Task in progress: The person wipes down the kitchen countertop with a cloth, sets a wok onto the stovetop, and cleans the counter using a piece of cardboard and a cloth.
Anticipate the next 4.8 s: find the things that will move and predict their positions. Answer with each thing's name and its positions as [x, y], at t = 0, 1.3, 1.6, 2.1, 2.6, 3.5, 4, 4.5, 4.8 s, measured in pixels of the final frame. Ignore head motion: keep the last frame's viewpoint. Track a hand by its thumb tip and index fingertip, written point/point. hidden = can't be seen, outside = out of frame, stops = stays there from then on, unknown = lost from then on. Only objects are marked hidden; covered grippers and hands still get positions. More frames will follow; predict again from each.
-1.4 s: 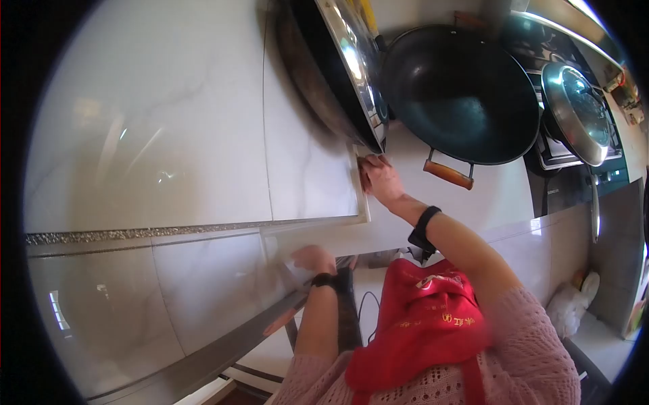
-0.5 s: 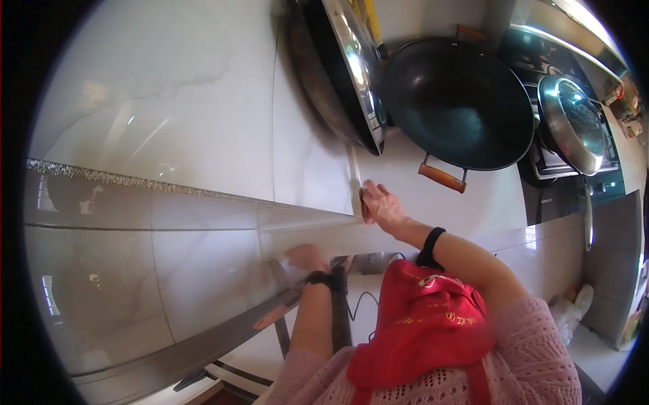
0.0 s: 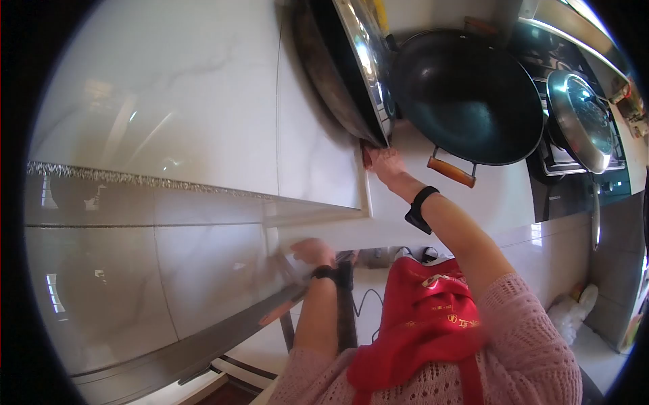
pink and white cloth: [369, 156] [438, 197] [404, 158] [398, 137] [488, 185] [477, 204] [476, 198] [474, 202] [476, 212]
left hand: [295, 245]/[298, 250] [296, 242]/[295, 246] [320, 249]/[304, 247] [319, 252]/[299, 247] [294, 245]/[301, 249] [289, 246]/[298, 249] stops
right hand: [370, 165]/[371, 163] [445, 198]/[438, 183] [412, 162]/[405, 146] [399, 146]/[405, 138] [494, 187]/[495, 173] [481, 215]/[474, 196] [480, 204]/[474, 186] [479, 209]/[471, 188] [479, 212]/[471, 194]

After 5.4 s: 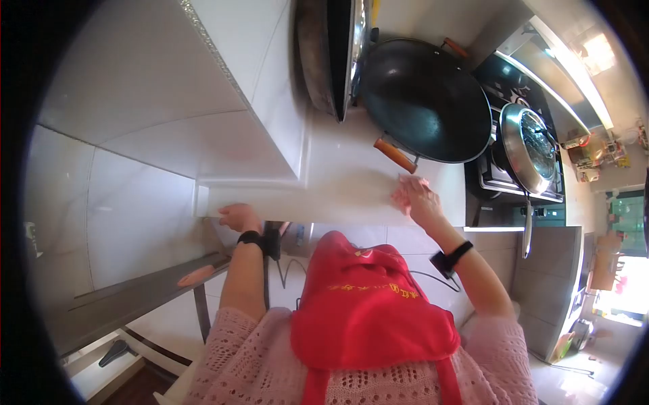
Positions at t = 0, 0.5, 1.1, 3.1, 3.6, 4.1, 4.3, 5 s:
pink and white cloth: [406, 193] [402, 196] [402, 170] [457, 212] [398, 201] [445, 169] [454, 169] [382, 211]
right hand: [407, 197]/[404, 178] [402, 210]/[401, 184] [403, 183]/[401, 161] [466, 210]/[453, 206] [400, 220]/[394, 196] [443, 169]/[445, 159] [450, 165]/[456, 156] [383, 224]/[376, 198]

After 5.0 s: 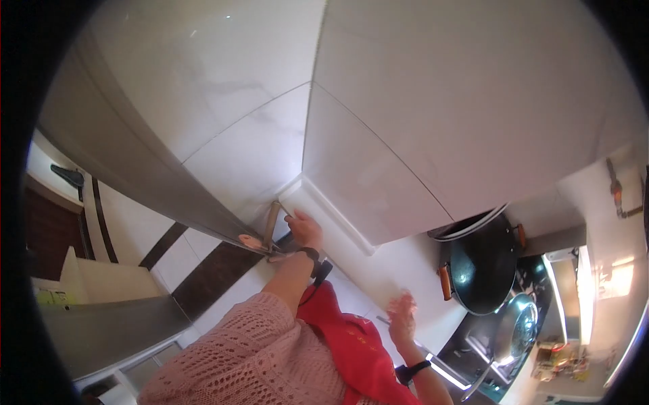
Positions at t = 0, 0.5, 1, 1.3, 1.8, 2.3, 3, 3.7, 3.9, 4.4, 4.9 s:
pink and white cloth: [401, 308] [352, 264] [316, 231] [300, 190] [291, 195] [301, 185] [361, 249] [413, 217] [411, 214] [399, 230] [363, 273]
left hand: [296, 210]/[292, 217] [296, 211]/[294, 217] [283, 270]/[285, 274] [239, 313]/[242, 316] [233, 346]/[239, 347] [235, 313]/[238, 313] [250, 298]/[253, 302] [323, 220]/[320, 219] [324, 218]/[323, 223] [328, 227]/[325, 224] [319, 222]/[317, 224]
right hand: [393, 316]/[404, 297] [354, 275]/[350, 256] [318, 233]/[314, 230] [306, 195]/[304, 182] [286, 200]/[288, 200] [305, 195]/[301, 179] [364, 263]/[361, 241] [411, 223]/[413, 218] [411, 212]/[411, 208] [395, 237]/[403, 229] [376, 272]/[370, 271]

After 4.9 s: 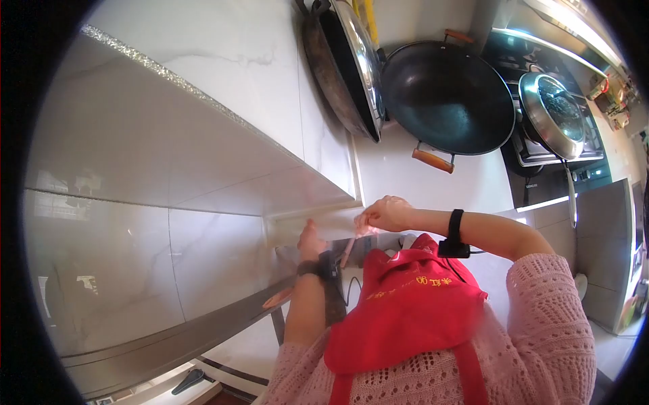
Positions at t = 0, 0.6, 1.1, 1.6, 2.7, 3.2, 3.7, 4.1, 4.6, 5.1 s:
pink and white cloth: [364, 225] [361, 189] [355, 170] [356, 174] [354, 163] [360, 199] [359, 165] [354, 158] [361, 150] [358, 181]
left hand: [315, 221]/[319, 222] [309, 218]/[307, 232] [305, 218]/[317, 219] [307, 219]/[315, 222] [307, 219]/[313, 224] [304, 220]/[311, 227] [308, 218]/[304, 239] stops
right hand: [371, 213]/[369, 216] [355, 191]/[359, 190] [354, 167]/[356, 169] [359, 165]/[360, 167] [350, 157]/[358, 156] [358, 204]/[359, 202] [358, 174]/[358, 162] [354, 166]/[351, 145] [352, 147]/[347, 131] [362, 199]/[356, 186]

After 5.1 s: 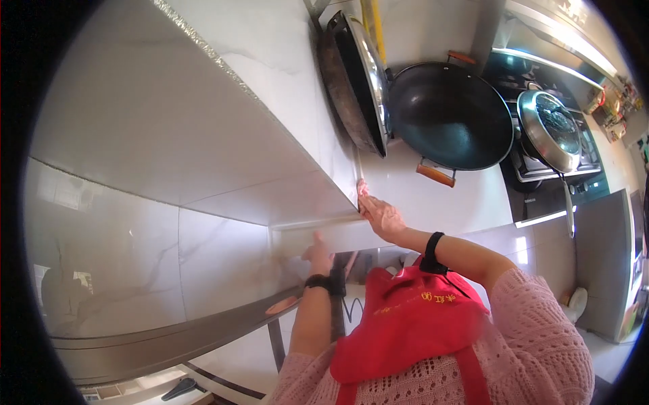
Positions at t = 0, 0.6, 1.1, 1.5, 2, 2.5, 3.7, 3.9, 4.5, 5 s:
pink and white cloth: [363, 194] [392, 216] [417, 213] [491, 202] [435, 226] [498, 200] [491, 202] stops
black wok with wooden handles: [450, 116] [450, 116] [450, 116] [450, 116] [450, 116] [450, 116] [449, 118] [445, 120] [446, 125] [458, 129]
left hand: [315, 230]/[310, 250] [312, 231]/[308, 249] [313, 232]/[310, 246] [313, 232]/[319, 238] [312, 235]/[315, 241] [311, 242]/[315, 246] [427, 178]/[422, 181] [429, 181]/[422, 182] [446, 189]/[438, 181] [463, 197]/[458, 192]
right hand: [367, 212]/[362, 198] [404, 217]/[400, 197] [420, 222]/[415, 207] [485, 201]/[490, 189] [440, 243]/[433, 225] [496, 211]/[500, 194] [464, 64]/[468, 58] [457, 64]/[459, 54] [453, 60]/[451, 60] [459, 60]/[454, 57]

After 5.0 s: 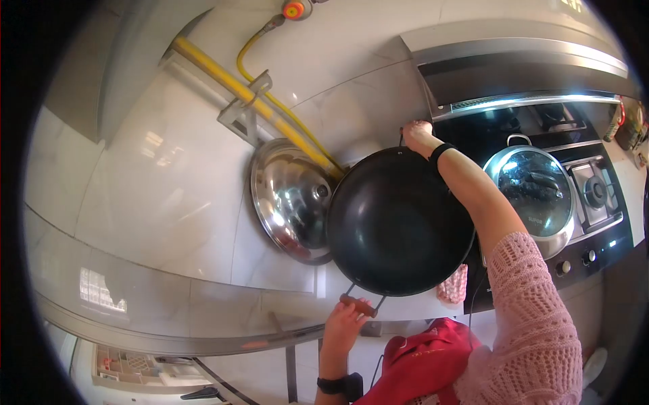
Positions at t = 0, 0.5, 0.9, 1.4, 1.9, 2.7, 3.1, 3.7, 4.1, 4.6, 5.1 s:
black wok with wooden handles: [401, 222] [402, 251] [399, 325] [498, 386] [600, 342] [628, 266] [630, 244] [624, 200] [621, 198] [620, 197] [633, 200]
left hand: [349, 305]/[353, 298] [332, 344]/[342, 336] [262, 369]/[284, 361] outside [598, 357]/[600, 338] [635, 241]/[628, 233] [615, 226]/[610, 222] [586, 183]/[583, 190] [580, 184]/[578, 191] [578, 186]/[574, 190] [593, 235]/[577, 227]
right hand: [409, 138]/[406, 134] [416, 142]/[416, 136] [499, 218]/[505, 217] [601, 319]/[600, 318] unknown

